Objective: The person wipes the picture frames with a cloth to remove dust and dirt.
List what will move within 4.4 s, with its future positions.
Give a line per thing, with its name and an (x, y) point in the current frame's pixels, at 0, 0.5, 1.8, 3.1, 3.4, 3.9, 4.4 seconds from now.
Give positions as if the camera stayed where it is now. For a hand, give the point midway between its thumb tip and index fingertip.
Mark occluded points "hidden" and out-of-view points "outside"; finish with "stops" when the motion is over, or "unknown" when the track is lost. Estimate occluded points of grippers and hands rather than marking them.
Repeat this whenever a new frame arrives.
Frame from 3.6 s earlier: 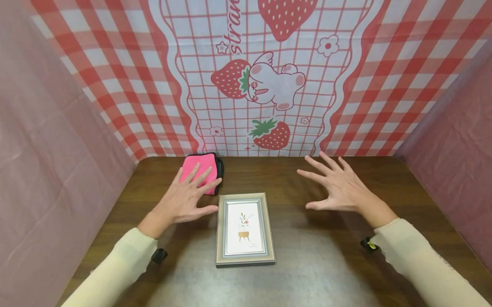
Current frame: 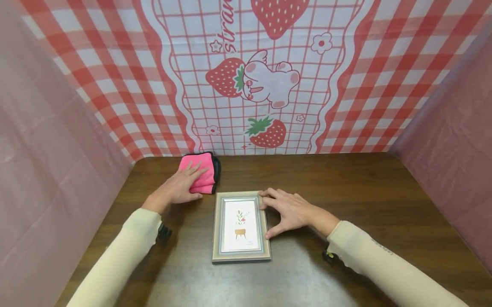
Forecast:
pink cloth with black trim: (198, 173) (198, 172) (200, 174) (210, 193) (209, 197) (209, 213) (207, 230)
left hand: (210, 182) (211, 180) (207, 175) (222, 202) (221, 209) (220, 227) (220, 246)

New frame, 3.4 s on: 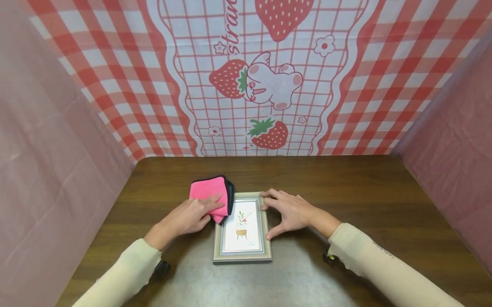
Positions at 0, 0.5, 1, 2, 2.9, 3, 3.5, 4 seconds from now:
pink cloth with black trim: (211, 197) (211, 213) (209, 230) (210, 221) (213, 196) (213, 195) (213, 197) (212, 202)
left hand: (223, 209) (222, 227) (221, 247) (222, 235) (225, 206) (225, 206) (224, 208) (223, 215)

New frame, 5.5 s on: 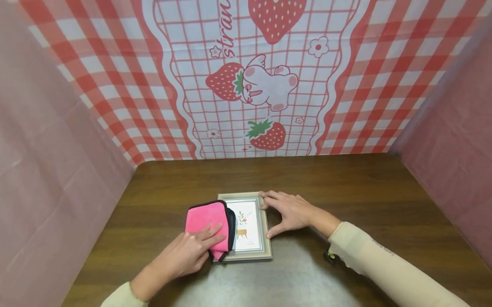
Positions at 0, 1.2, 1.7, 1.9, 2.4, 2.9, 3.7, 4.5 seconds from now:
pink cloth with black trim: (210, 228) (212, 196) (212, 197) (211, 196) (207, 194) (210, 199) (209, 204) (207, 220)
left hand: (223, 242) (225, 207) (223, 204) (220, 202) (217, 199) (220, 195) (221, 196) (217, 214)

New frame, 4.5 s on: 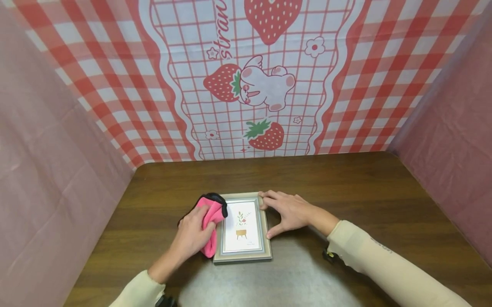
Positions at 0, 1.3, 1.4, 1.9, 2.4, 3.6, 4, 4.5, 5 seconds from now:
pink cloth with black trim: (206, 221) (205, 232) (206, 229) (208, 214) (208, 205) (209, 216) (208, 227) (206, 235) (208, 227)
left hand: (216, 215) (218, 226) (218, 222) (221, 203) (221, 196) (222, 204) (221, 216) (222, 228) (221, 217)

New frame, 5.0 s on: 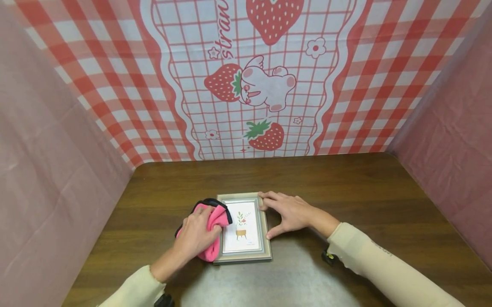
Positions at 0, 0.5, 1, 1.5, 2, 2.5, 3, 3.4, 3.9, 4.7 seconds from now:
pink cloth with black trim: (208, 227) (209, 209) (208, 206) (205, 211) (207, 229) (213, 249) (215, 251) (215, 252) (216, 252) (224, 254)
left hand: (221, 217) (219, 203) (218, 201) (213, 204) (220, 222) (225, 256) (228, 252) (228, 255) (227, 257) (240, 257)

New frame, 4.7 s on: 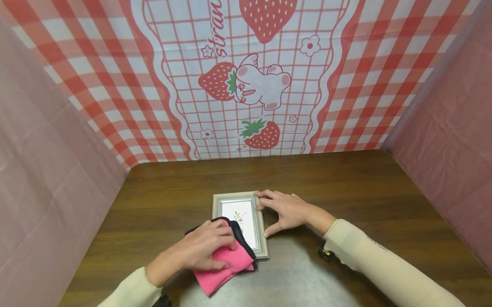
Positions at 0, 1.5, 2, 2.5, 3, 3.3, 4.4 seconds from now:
pink cloth with black trim: (221, 254) (230, 256) (216, 256) (216, 256) (226, 257) (233, 257) (235, 258)
left hand: (237, 256) (246, 258) (229, 259) (231, 259) (244, 259) (254, 257) (252, 258)

